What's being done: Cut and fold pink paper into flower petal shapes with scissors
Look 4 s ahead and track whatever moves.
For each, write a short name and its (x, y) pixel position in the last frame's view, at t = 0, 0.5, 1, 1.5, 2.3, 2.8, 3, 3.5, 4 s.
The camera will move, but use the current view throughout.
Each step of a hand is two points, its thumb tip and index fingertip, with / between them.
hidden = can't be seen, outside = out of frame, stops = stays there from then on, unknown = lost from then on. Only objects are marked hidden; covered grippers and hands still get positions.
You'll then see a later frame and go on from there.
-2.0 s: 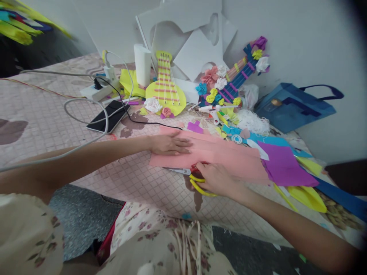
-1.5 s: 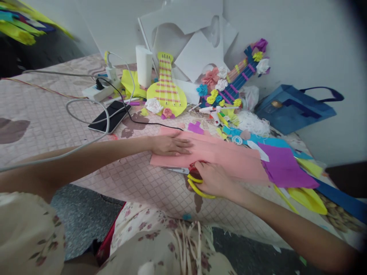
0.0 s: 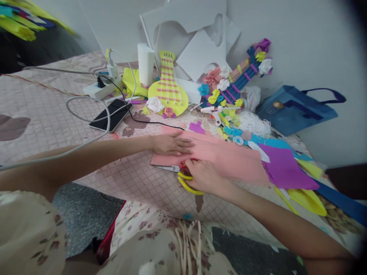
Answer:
scissors with red and yellow handles: (180, 170) (180, 180) (211, 187) (241, 154) (254, 127) (296, 114) (302, 110) (281, 127) (243, 143)
long pink paper strip: (209, 155) (209, 158) (214, 160) (212, 160) (222, 173) (211, 163) (211, 160) (205, 156) (202, 147)
large pink paper sheet: (219, 144) (219, 144) (219, 144) (219, 144) (233, 144) (259, 136) (263, 131) (260, 132) (268, 132)
left hand: (180, 156)/(194, 154) (180, 156)/(194, 154) (197, 154)/(201, 150) (203, 158)/(202, 157) (214, 172)/(204, 168) (205, 162)/(197, 162) (204, 159)/(197, 161) (201, 155)/(195, 156) (197, 148)/(190, 149)
right hand: (182, 179)/(188, 169) (186, 186)/(190, 179) (214, 194)/(216, 186) (239, 159)/(239, 156) (253, 133)/(253, 129) (290, 120)/(295, 120) (295, 118)/(303, 117) (272, 132)/(278, 130) (243, 148)/(245, 143)

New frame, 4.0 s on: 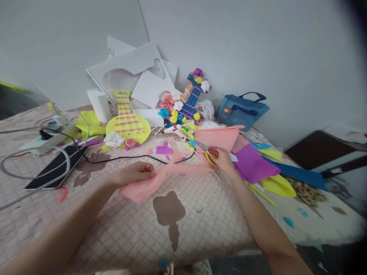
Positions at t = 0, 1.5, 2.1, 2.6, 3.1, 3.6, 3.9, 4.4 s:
left hand: (156, 176)/(153, 178) (133, 165)/(130, 167) (127, 154)/(127, 151) (128, 153)/(128, 150) (129, 154)/(129, 151) (144, 164)/(146, 163) (140, 158)/(143, 156) (166, 194)/(171, 198)
right hand: (211, 157)/(211, 151) (200, 173)/(205, 174) (183, 139)/(183, 135) unknown

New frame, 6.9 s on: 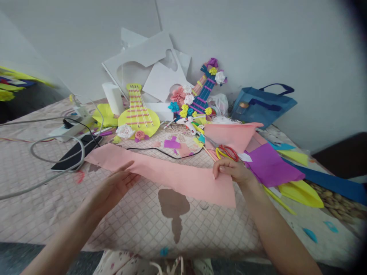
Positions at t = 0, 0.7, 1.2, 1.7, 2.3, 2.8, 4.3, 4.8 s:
long pink paper strip: (166, 174) (163, 179) (184, 202) (172, 181) (178, 164) (185, 179) (173, 178) (171, 177)
left hand: (131, 172)/(134, 163) (125, 154)/(124, 146) (131, 161)/(130, 146) (168, 142)/(175, 144) (169, 153)/(166, 131) (172, 180)/(175, 177) (176, 149)/(173, 153) unknown
right hand: (220, 169)/(215, 177) (199, 174)/(200, 178) (233, 193)/(226, 205) (184, 149)/(183, 149) (199, 134)/(200, 140) (198, 136)/(197, 136) (184, 153)/(189, 149) (191, 149)/(193, 154)

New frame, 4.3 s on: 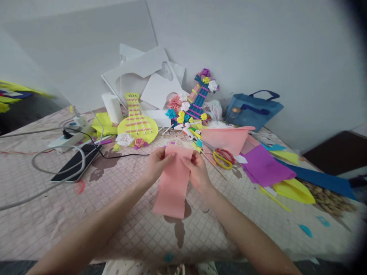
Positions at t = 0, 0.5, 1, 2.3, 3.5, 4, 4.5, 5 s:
long pink paper strip: (174, 183) (172, 182) (171, 182) (183, 178) (164, 189) (163, 189) (167, 190) (171, 185)
right hand: (183, 158)/(188, 154) (190, 154)/(192, 159) (189, 154)/(191, 159) (202, 149)/(205, 152) (191, 159)/(193, 161) (192, 159)/(194, 161) (195, 154)/(194, 158) (190, 159)/(191, 158)

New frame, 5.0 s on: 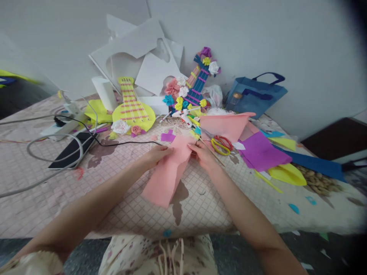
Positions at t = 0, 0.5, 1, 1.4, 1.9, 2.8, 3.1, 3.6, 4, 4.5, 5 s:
long pink paper strip: (169, 170) (171, 161) (167, 149) (163, 173) (159, 178) (171, 162) (174, 158) (165, 175) (161, 181) stops
right hand: (188, 145)/(189, 145) (192, 135)/(193, 137) (193, 133)/(194, 135) (194, 134)/(195, 136) (192, 135)/(193, 137) (187, 141)/(187, 142) (189, 142)/(190, 140) (187, 159)/(188, 155) (191, 159)/(191, 155) (183, 165)/(187, 167) (185, 167)/(188, 170)

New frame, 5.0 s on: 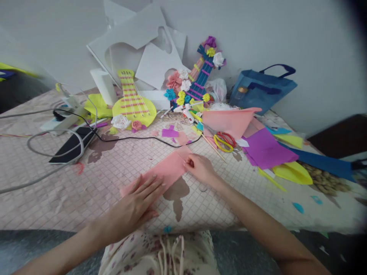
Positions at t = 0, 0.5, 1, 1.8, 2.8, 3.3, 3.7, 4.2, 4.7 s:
long pink paper strip: (162, 176) (158, 181) (156, 182) (157, 181) (161, 172) (163, 169) stops
left hand: (155, 212)/(167, 188) (124, 188)/(128, 184) (129, 185)/(131, 183) (127, 199)/(127, 184) (171, 211)/(182, 182) (172, 212)/(183, 184) (172, 213)/(184, 185) (159, 196)/(173, 182) unknown
right hand: (187, 164)/(189, 166) (186, 164)/(190, 167) (186, 164)/(190, 167) (185, 164)/(190, 167) (187, 166)/(188, 168) (196, 165)/(192, 164) (192, 174)/(183, 166) (191, 175)/(182, 167) (182, 179)/(174, 163)

